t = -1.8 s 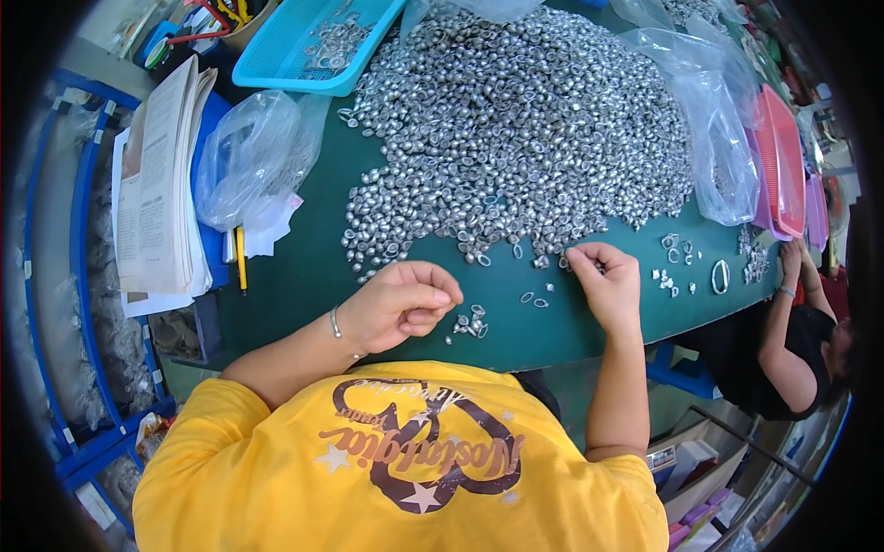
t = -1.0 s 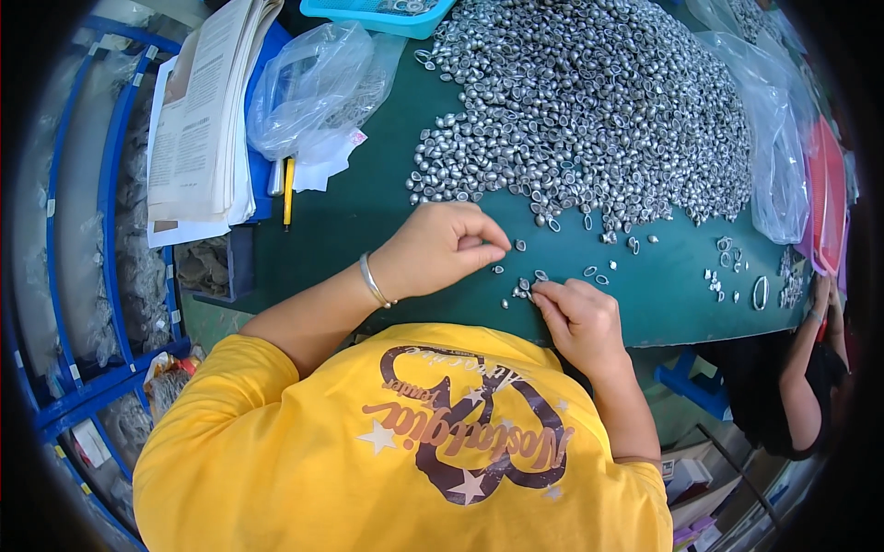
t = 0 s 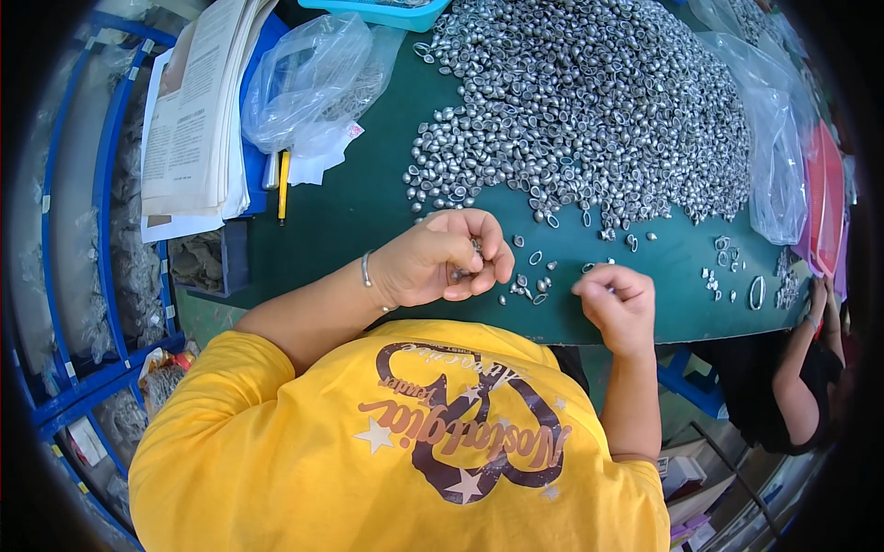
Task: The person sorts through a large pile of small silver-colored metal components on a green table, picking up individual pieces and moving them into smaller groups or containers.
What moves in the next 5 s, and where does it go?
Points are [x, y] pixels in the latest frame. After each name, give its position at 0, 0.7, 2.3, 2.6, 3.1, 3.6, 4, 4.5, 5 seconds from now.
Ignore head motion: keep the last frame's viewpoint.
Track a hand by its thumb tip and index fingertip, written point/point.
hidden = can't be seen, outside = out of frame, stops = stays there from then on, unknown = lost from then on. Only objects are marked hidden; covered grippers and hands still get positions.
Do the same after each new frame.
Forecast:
first handful of silver metal pieces: [470, 259] [480, 252] hidden hidden hidden [387, 195] [387, 187] hidden hidden
left hand: [489, 255]/[495, 256] [505, 268]/[509, 270] [440, 237]/[444, 229] [444, 226]/[444, 215] [459, 208]/[457, 202] [403, 168]/[416, 172] [424, 184]/[428, 181] [436, 201]/[440, 187] [475, 202]/[479, 196]
right hand: [581, 291]/[579, 289] [577, 294]/[576, 294] [496, 240]/[498, 238] [479, 217]/[479, 210] [536, 217]/[525, 219] [501, 188]/[498, 180] [514, 199]/[511, 204] [546, 212]/[533, 194] [523, 204]/[522, 195]

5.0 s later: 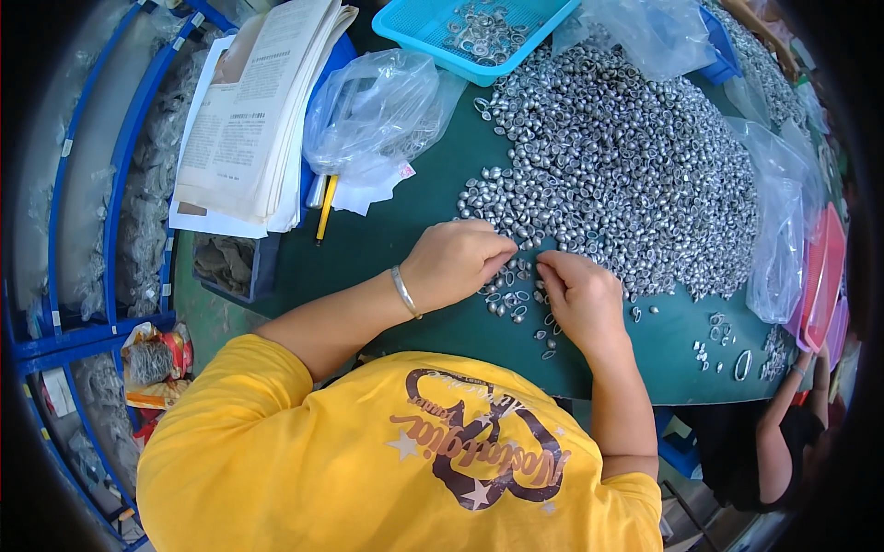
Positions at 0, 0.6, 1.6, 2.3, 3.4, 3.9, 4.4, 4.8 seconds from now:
first handful of silver metal pieces: hidden hidden hidden hidden [497, 279] [508, 256] [523, 268] [572, 273]
left hand: [505, 259]/[510, 254] [491, 250]/[497, 241] [525, 282]/[529, 279] [541, 269]/[545, 266] [538, 254]/[548, 256] [531, 232]/[545, 237] [546, 248]/[549, 261] [550, 259]/[548, 264]
right hand: [547, 267]/[548, 259] [616, 277]/[607, 282] [588, 289]/[590, 287] [631, 302]/[612, 305] [599, 291]/[591, 294] [599, 243]/[581, 256] [579, 253]/[568, 258] [578, 254]/[569, 264]

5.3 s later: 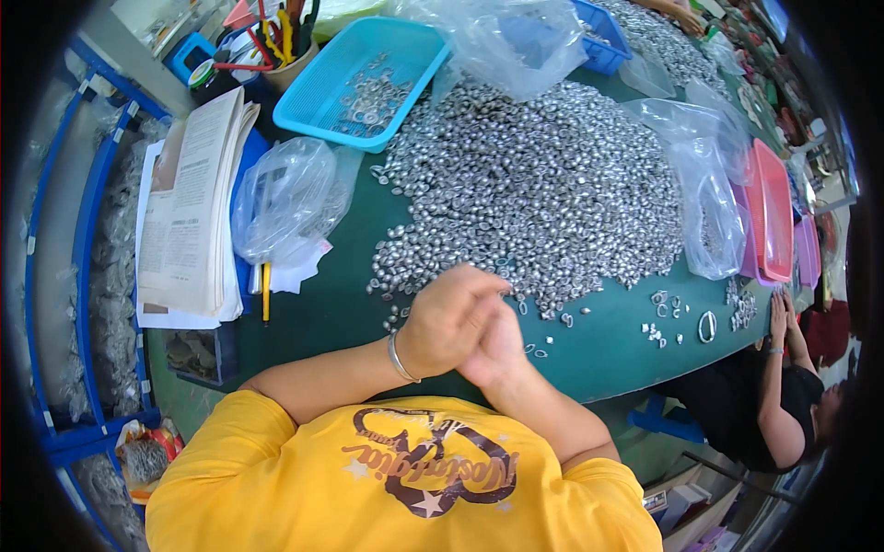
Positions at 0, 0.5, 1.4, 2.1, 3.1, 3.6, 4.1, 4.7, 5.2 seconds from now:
first handful of silver metal pieces: [541, 293] [587, 284] hidden hidden hidden hidden hidden hidden hidden
second handful of silver metal pieces: hidden hidden hidden hidden hidden hidden [504, 413] [483, 419] [477, 424]
silver oval ring: [489, 378] [489, 378] [489, 378] [489, 378] [489, 378] [489, 378] [489, 378] [489, 378] [510, 369]
left hand: [493, 299]/[499, 286] [457, 304]/[470, 283] [403, 308]/[408, 297] [458, 321]/[468, 305] [504, 351]/[512, 344] [504, 369]/[516, 360] [497, 396]/[517, 402] [488, 400]/[509, 418] [491, 406]/[502, 424]
right hand: [476, 287]/[456, 280] [607, 246]/[598, 269] [731, 230]/[725, 221] [545, 347]/[543, 341] [569, 353]/[568, 346] [558, 361]/[561, 350] [529, 400]/[524, 395] [515, 400]/[509, 394] [532, 364]/[531, 359]

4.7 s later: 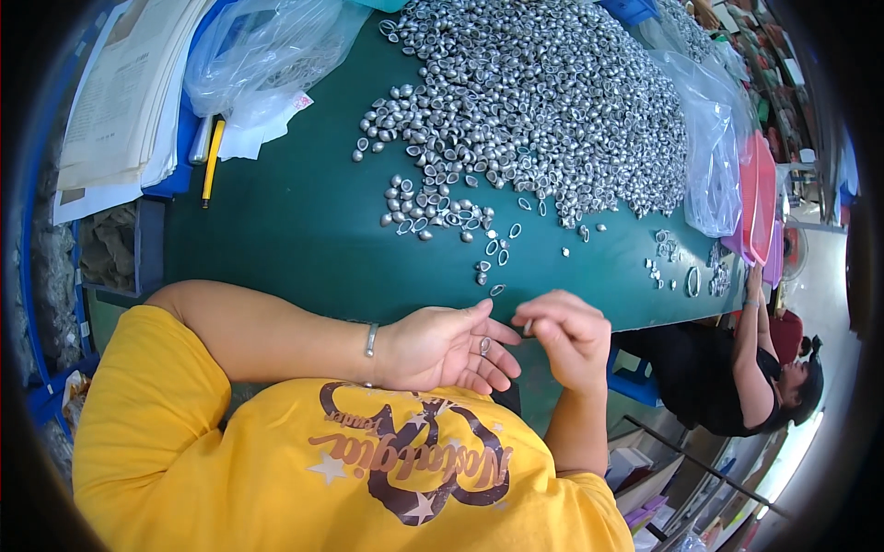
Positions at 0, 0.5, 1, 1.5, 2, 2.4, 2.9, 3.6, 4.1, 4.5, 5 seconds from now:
silver oval ring: [497, 290] [519, 283] hidden hidden hidden hidden hidden hidden hidden hidden hidden
silver oval ring: [503, 257] [503, 257] [503, 257] [503, 257] [547, 271] hidden hidden hidden hidden hidden hidden
silver oval ring: [492, 247] [492, 247] [492, 247] [492, 247] [492, 247] [544, 256] hidden hidden hidden hidden hidden
right hand: [529, 322]/[525, 312] [543, 281]/[544, 274] [535, 281]/[535, 273] [532, 285]/[531, 281] [561, 253]/[556, 255] [544, 260]/[546, 253] [534, 239]/[536, 236] [557, 216]/[557, 220] [564, 217]/[570, 224] [563, 230]/[565, 232] [574, 240]/[575, 249]

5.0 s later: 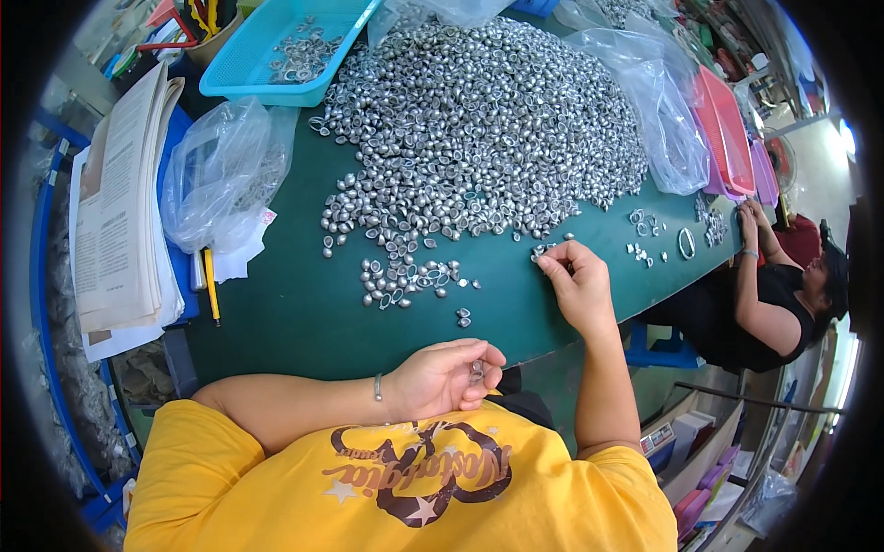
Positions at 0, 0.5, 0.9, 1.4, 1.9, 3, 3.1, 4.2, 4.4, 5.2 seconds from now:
second handful of silver metal pieces: [477, 371] [475, 371] [476, 372] hidden hidden [388, 382] [385, 382] hidden hidden hidden
left hand: [478, 344]/[501, 363] [477, 344]/[501, 363] [477, 344]/[498, 363] [511, 449]/[539, 444] outside [473, 373]/[484, 371] [457, 356]/[468, 355] [441, 272]/[432, 270] [445, 253]/[441, 255] [425, 276]/[414, 270]
right hand: [545, 256]/[549, 263] [542, 266]/[545, 259] [568, 275]/[558, 279] [566, 254]/[566, 244] [559, 253]/[564, 241] [593, 270]/[588, 266] [604, 272]/[595, 270] [513, 228]/[501, 231] [516, 224]/[505, 229] [453, 260]/[452, 258]

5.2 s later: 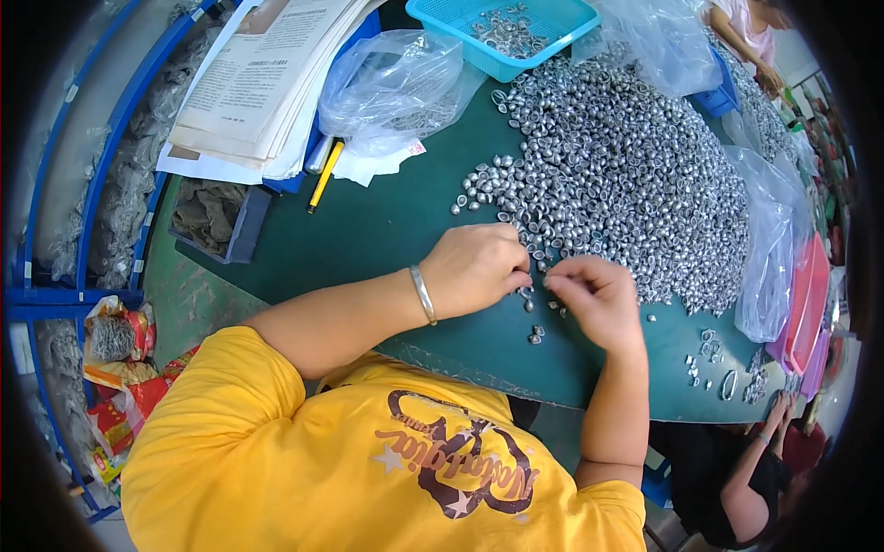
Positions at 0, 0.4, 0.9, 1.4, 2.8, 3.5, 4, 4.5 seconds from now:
left hand: [524, 280]/[518, 270] [513, 192]/[515, 199] [476, 289]/[472, 276] [474, 214]/[485, 199] [516, 236]/[515, 229] [507, 241]/[506, 230] [491, 205]/[491, 196] [528, 213]/[527, 210]
right hand: [555, 280]/[555, 278] [530, 280]/[527, 276] [511, 282]/[510, 279] [546, 251]/[541, 236] [567, 230]/[551, 228] [561, 239]/[558, 231] [585, 225]/[583, 217] [617, 241]/[615, 237]

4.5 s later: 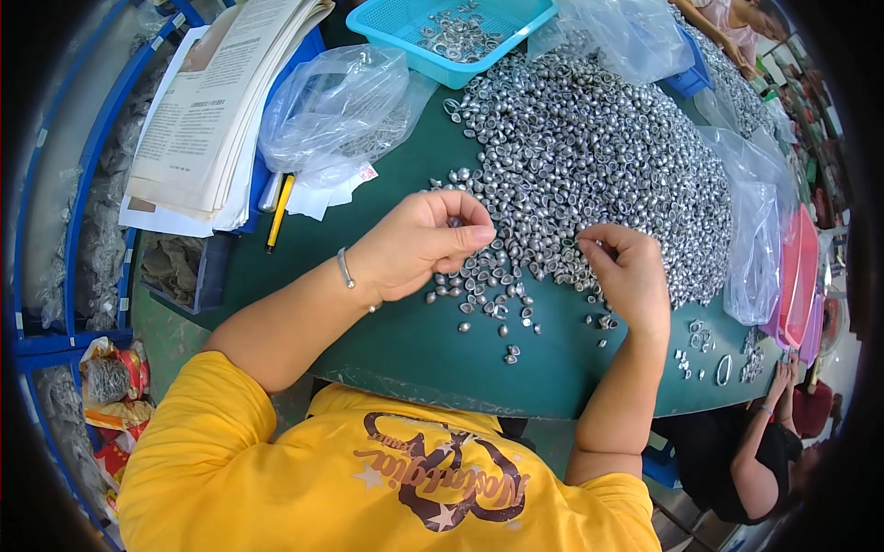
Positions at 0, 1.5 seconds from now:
right hand: [590, 246]/[588, 241] [516, 253]/[507, 248]

